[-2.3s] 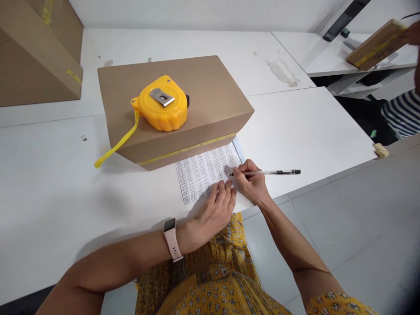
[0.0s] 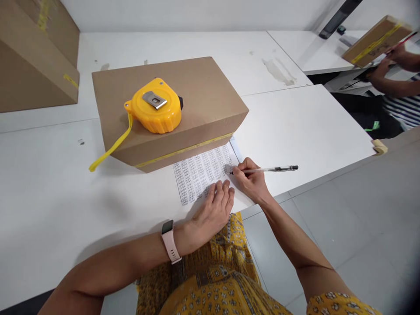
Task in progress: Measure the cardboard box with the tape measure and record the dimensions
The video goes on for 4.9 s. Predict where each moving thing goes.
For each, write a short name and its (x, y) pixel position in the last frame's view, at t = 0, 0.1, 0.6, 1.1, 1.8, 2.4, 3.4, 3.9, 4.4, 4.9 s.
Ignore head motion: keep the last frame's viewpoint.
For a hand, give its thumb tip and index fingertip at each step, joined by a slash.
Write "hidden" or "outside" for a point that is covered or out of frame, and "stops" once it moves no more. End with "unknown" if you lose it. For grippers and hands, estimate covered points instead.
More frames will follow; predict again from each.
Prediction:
yellow tape measure: (156, 106) (156, 106) (156, 106) (156, 106) (156, 106) (156, 106) (156, 106) (161, 108) (161, 108) (19, 117)
black and clear pen: (264, 170) (264, 169) (264, 170) (266, 170) (266, 170) (266, 169) (255, 165) (270, 184) stops
left hand: (227, 207)/(232, 188) (227, 207)/(233, 188) (226, 207)/(233, 188) (226, 207)/(232, 188) (227, 207)/(232, 188) (227, 206)/(232, 188) (237, 213)/(237, 191) (181, 116)/(152, 75) unknown
right hand: (233, 167)/(240, 175) (233, 168)/(241, 175) (234, 167)/(241, 174) (235, 166)/(243, 174) (236, 166)/(243, 174) (236, 166)/(243, 174) (268, 157)/(257, 144) (275, 147)/(271, 138) outside/(213, 110) (228, 70)/(234, 89)

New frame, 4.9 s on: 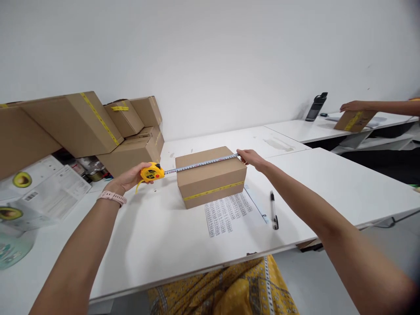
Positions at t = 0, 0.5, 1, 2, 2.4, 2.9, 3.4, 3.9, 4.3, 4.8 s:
yellow tape measure: (152, 173) (160, 173) (162, 179) (240, 209) (182, 222) (164, 187) (215, 219) (223, 224) stops
cardboard box with yellow tape stripe: (211, 176) (211, 176) (211, 176) (211, 176) (211, 176) (207, 168) (206, 162) stops
left hand: (155, 163)/(160, 167) (161, 164)/(166, 169) (167, 177)/(174, 172) (241, 195)/(240, 199) (193, 220)/(183, 205) (168, 183)/(166, 179) (224, 221)/(219, 205) (230, 224)/(225, 213) (234, 228)/(226, 214) (234, 232)/(225, 215)
right hand: (236, 150)/(241, 158) (226, 153)/(228, 164) (228, 143)/(234, 150) (201, 150)/(207, 152) (234, 137)/(233, 148) (227, 147)/(230, 143) (222, 139)/(215, 141) (219, 141)/(206, 136) (216, 142)/(205, 139) (215, 141)/(205, 139)

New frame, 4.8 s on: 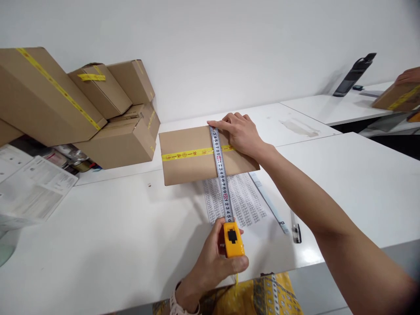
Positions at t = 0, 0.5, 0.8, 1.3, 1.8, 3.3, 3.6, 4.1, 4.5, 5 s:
yellow tape measure: (234, 242) (233, 242) (230, 261) (229, 264) (252, 312) (208, 222) stops
cardboard box with yellow tape stripe: (209, 154) (209, 155) (207, 158) (210, 174) (206, 170) stops
black and clear pen: (295, 223) (295, 223) (295, 223) (295, 223) (295, 223) (305, 223) (310, 216) (304, 215) stops
left hand: (249, 262)/(234, 226) (249, 265)/(232, 229) (246, 287)/(230, 244) (242, 285)/(227, 243) outside/(255, 275) (271, 266)/(278, 239) (272, 261)/(276, 238) stops
right hand: (223, 127)/(208, 123) (224, 125)/(212, 118) (217, 133)/(217, 128) (230, 183)/(226, 167) (414, 190)/(363, 176) (296, 209)/(274, 207) (268, 210)/(273, 213) (266, 211)/(278, 221) stops

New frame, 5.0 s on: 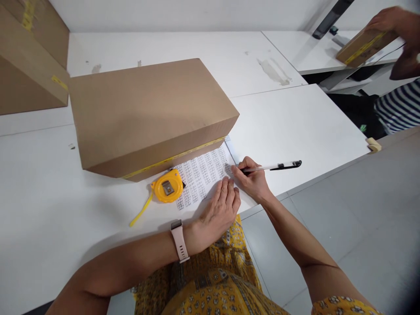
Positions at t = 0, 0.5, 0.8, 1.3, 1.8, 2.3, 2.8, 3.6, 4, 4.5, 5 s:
black and clear pen: (268, 167) (267, 167) (269, 167) (269, 166) (269, 165) (268, 166) (268, 165) (270, 165) (271, 164) (264, 164) (251, 165)
left hand: (233, 207)/(236, 188) (232, 207)/(236, 188) (232, 207)/(236, 188) (232, 207)/(236, 188) (232, 207)/(236, 188) (232, 207)/(236, 188) (232, 208)/(236, 188) (233, 208)/(236, 188) (233, 208)/(236, 188) (235, 214)/(235, 189) (176, 196)/(168, 176)
right hand: (232, 166)/(241, 174) (232, 167)/(240, 174) (232, 166)/(241, 174) (233, 166)/(242, 173) (234, 165)/(243, 173) (233, 165)/(242, 174) (234, 165)/(243, 173) (235, 164)/(244, 173) (235, 165)/(244, 173) (266, 152)/(258, 146) (251, 175)/(244, 169)

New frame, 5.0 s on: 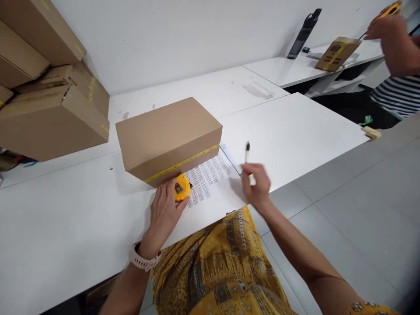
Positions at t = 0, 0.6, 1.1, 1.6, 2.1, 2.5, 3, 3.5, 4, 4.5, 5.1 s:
yellow tape measure: (181, 187) (126, 185) (62, 162) (91, 154) (90, 168) (202, 200) (214, 183) (137, 218) (86, 174) (202, 207) (211, 206)
cardboard box with yellow tape stripe: (169, 142) (169, 142) (169, 142) (169, 142) (169, 142) (169, 142) (169, 142) (169, 142) (173, 133) stops
left hand: (186, 197)/(179, 180) (121, 197)/(125, 177) (50, 159)/(68, 156) (80, 150)/(101, 147) (92, 175)/(109, 160) (213, 204)/(206, 188) (221, 176)/(215, 173) (155, 216)/(133, 196) (88, 173)/(91, 162) (217, 221)/(204, 194) (227, 219)/(208, 194)
right hand: (244, 171)/(238, 166) (232, 121)/(230, 129) (199, 109)/(206, 111) (195, 111)/(198, 119) (197, 100)/(206, 109) (161, 102)/(169, 109) (161, 111)/(170, 112) (206, 81)/(204, 102) (188, 87)/(197, 97) (186, 88)/(174, 85) (181, 96)/(162, 94)

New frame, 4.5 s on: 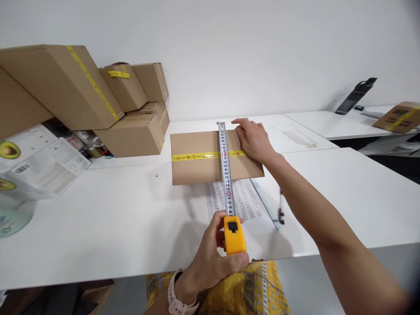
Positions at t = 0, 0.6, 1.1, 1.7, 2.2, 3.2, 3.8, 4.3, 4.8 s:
yellow tape measure: (234, 236) (240, 240) (239, 246) (234, 250) (232, 251) (236, 253) (194, 176) (199, 156) (199, 156)
cardboard box with yellow tape stripe: (217, 157) (217, 157) (215, 160) (217, 177) (222, 168) (222, 165) stops
black and clear pen: (281, 206) (281, 206) (281, 206) (281, 206) (281, 206) (281, 206) (281, 201) (292, 203) (288, 227)
left hand: (251, 257)/(237, 224) (257, 261)/(239, 226) (254, 268)/(236, 227) (242, 269)/(231, 226) (240, 268)/(229, 225) (243, 275)/(229, 219) (209, 201)/(184, 155) (226, 201)/(240, 189) (241, 254)/(255, 235)
right hand: (240, 129)/(230, 125) (234, 133)/(219, 129) (229, 136)/(225, 130) (243, 180)/(248, 164) (263, 171)/(257, 161) (284, 184)/(282, 175) (275, 200)/(285, 192) (293, 203)/(286, 195) (296, 216)/(269, 215)

